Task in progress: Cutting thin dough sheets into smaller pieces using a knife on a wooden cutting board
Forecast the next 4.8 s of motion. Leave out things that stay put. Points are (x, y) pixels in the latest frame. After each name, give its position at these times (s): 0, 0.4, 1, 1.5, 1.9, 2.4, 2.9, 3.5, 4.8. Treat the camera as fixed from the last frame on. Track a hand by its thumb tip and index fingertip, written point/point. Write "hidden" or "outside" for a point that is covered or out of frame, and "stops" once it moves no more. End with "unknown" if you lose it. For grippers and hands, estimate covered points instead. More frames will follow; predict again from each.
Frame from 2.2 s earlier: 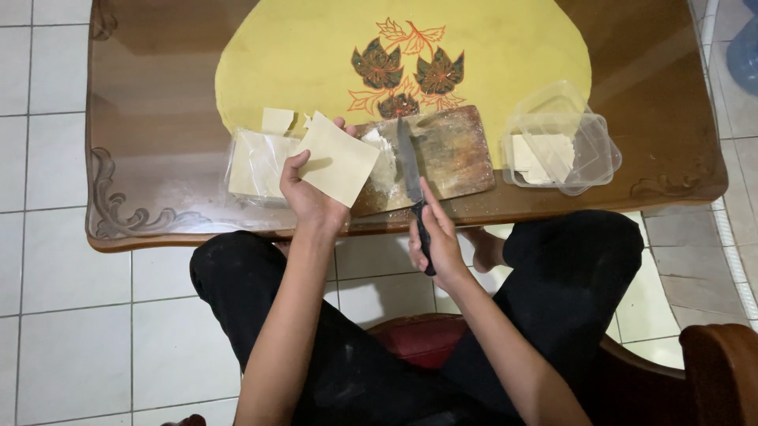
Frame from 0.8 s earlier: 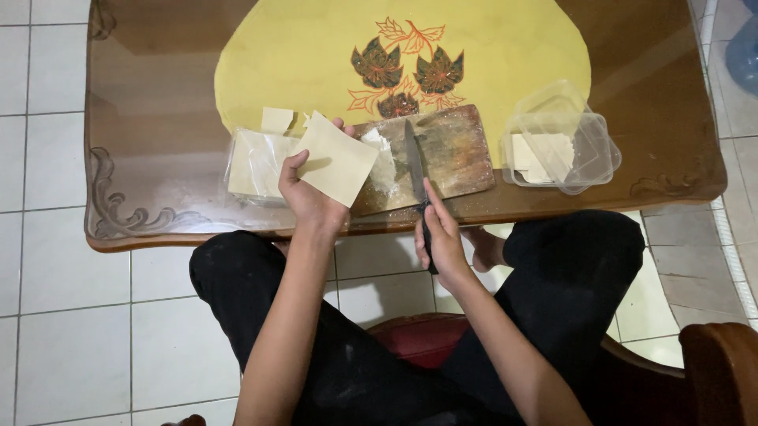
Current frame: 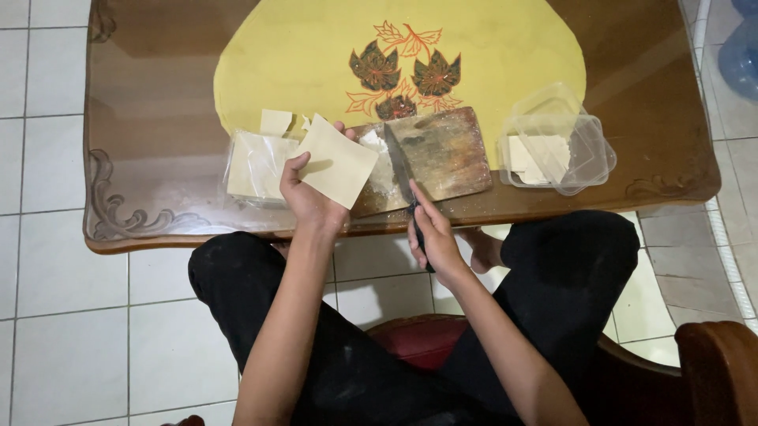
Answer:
black-handled kitchen knife: (409, 198) (429, 204) (425, 208) (420, 209) (424, 206) (417, 207) (416, 216) (411, 214) (385, 206)
square pale yellow dough sheet: (334, 161) (333, 160) (334, 160) (335, 160) (333, 161) (334, 161) (335, 162) (334, 161) (310, 154)
left hand: (313, 156)/(331, 123) (310, 154)/(329, 121) (313, 155)/(331, 123) (314, 155)/(332, 125) (313, 154)/(331, 122) (312, 155)/(331, 122) (313, 155)/(332, 123) (312, 154)/(330, 123) (282, 149)/(296, 113)
right hand: (423, 208)/(417, 181) (437, 217)/(436, 189) (433, 222)/(434, 194) (429, 223)/(430, 193) (433, 220)/(434, 192) (429, 221)/(428, 192) (425, 229)/(425, 200) (422, 226)/(421, 199) (400, 219)/(392, 190)

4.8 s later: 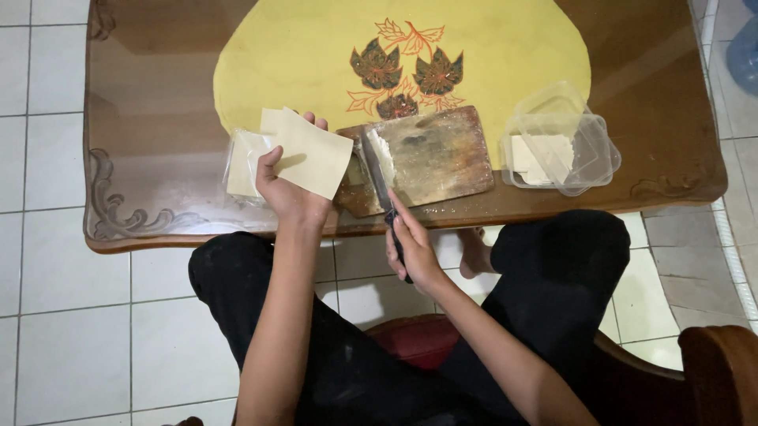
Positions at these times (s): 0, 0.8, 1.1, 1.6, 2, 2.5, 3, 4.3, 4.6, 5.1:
black-handled kitchen knife: (385, 206) (393, 203) (403, 200) (442, 187) (438, 190) (412, 195) (438, 190) (414, 190) stops
square pale yellow dough sheet: (309, 154) (314, 155) (314, 156) (320, 156) (329, 158) (333, 159) (332, 158) (332, 156) (330, 157) (318, 156)
left hand: (281, 150)/(295, 112) (289, 150)/(301, 115) (289, 151)/(301, 116) (297, 152)/(309, 118) (307, 154)/(318, 119) (313, 155)/(324, 120) (311, 156)/(324, 119) (309, 154)/(322, 118) (308, 153)/(321, 118) (294, 153)/(304, 117)
right hand: (400, 220)/(392, 190) (409, 211)/(399, 184) (423, 210)/(411, 182) (455, 201)/(451, 171) (443, 207)/(439, 178) (416, 219)/(407, 189) (441, 210)/(438, 180) (422, 210)/(418, 182) (419, 205)/(412, 175) (419, 205)/(412, 175)

